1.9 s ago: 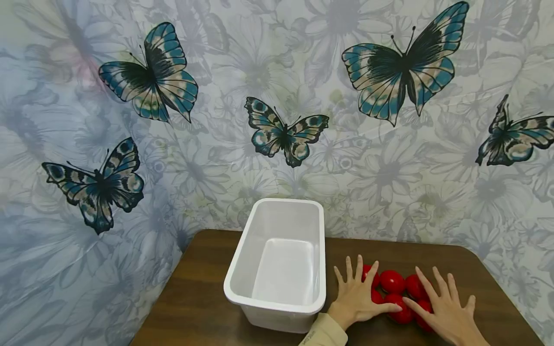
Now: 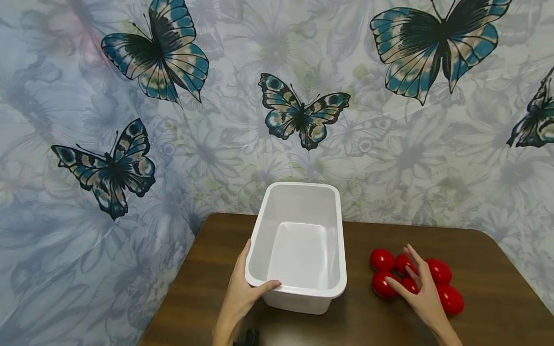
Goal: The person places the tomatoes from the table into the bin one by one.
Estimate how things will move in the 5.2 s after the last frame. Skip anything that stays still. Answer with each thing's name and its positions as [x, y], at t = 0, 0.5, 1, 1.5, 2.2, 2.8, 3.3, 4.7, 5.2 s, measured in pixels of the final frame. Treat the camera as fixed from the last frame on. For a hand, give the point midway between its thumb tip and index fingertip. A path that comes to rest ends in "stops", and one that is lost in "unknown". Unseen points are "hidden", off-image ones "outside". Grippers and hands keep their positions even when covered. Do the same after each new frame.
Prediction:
red tomato: [385, 284] [385, 284] [383, 286] [384, 285] [378, 240] [311, 212] [298, 213] [254, 272] [254, 272]
right hand: [402, 264] [380, 271] [377, 279] [376, 281] [374, 234] [308, 208] [300, 210] [323, 207] [397, 227]

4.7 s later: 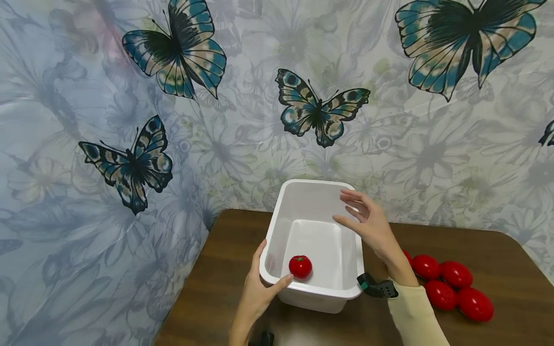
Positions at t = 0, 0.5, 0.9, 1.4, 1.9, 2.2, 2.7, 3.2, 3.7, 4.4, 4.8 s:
red tomato: [407, 259] [407, 259] [407, 259] [391, 261] [392, 262] [394, 260] [393, 218] [331, 198] [329, 204] [292, 245] [292, 245]
right hand: [341, 206] [417, 228] [396, 247] [389, 259] [389, 260] [393, 256] [396, 211] [330, 195] [327, 202] [326, 207] [329, 209]

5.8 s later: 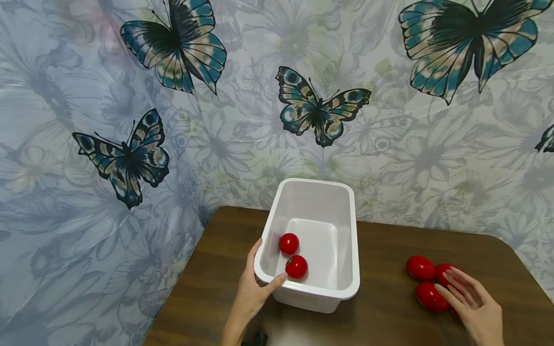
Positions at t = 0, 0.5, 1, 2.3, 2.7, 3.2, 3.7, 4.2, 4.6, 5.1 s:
red tomato: [431, 296] [424, 297] [425, 296] [324, 201] [315, 206] [325, 242] stops
right hand: [447, 279] [421, 288] [422, 290] [324, 196] [312, 203] [315, 204] [342, 208] [443, 235] [415, 253] [411, 265]

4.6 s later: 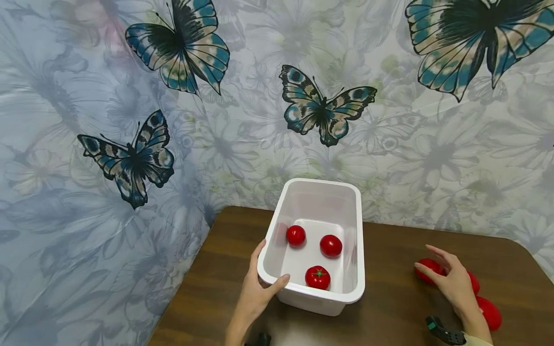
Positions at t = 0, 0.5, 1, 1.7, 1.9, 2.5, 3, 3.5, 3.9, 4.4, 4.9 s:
red tomato: [428, 270] [422, 271] [422, 271] [414, 234] [389, 212] [323, 206] [302, 273] stops
right hand: [423, 255] [420, 267] [420, 269] [416, 228] [391, 207] [331, 201] [341, 203] [341, 207] [389, 217] [499, 275] [477, 300]

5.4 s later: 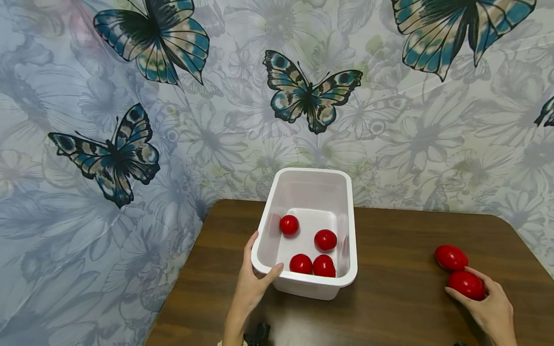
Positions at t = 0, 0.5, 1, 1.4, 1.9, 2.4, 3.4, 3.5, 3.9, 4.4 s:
red tomato: [467, 285] [473, 278] [409, 217] [335, 193] [318, 192] [315, 202] [308, 233] stops
right hand: [463, 278] [471, 269] [406, 213] [329, 191] [311, 189] [309, 197] [336, 194] [354, 193] [446, 205] [460, 225]

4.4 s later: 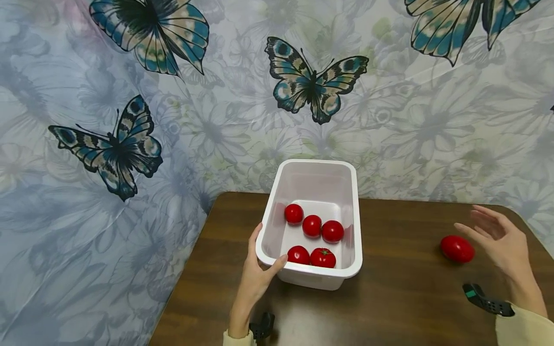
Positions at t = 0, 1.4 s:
red tomato: [457, 249] [421, 207]
right hand: [468, 217] [425, 203]

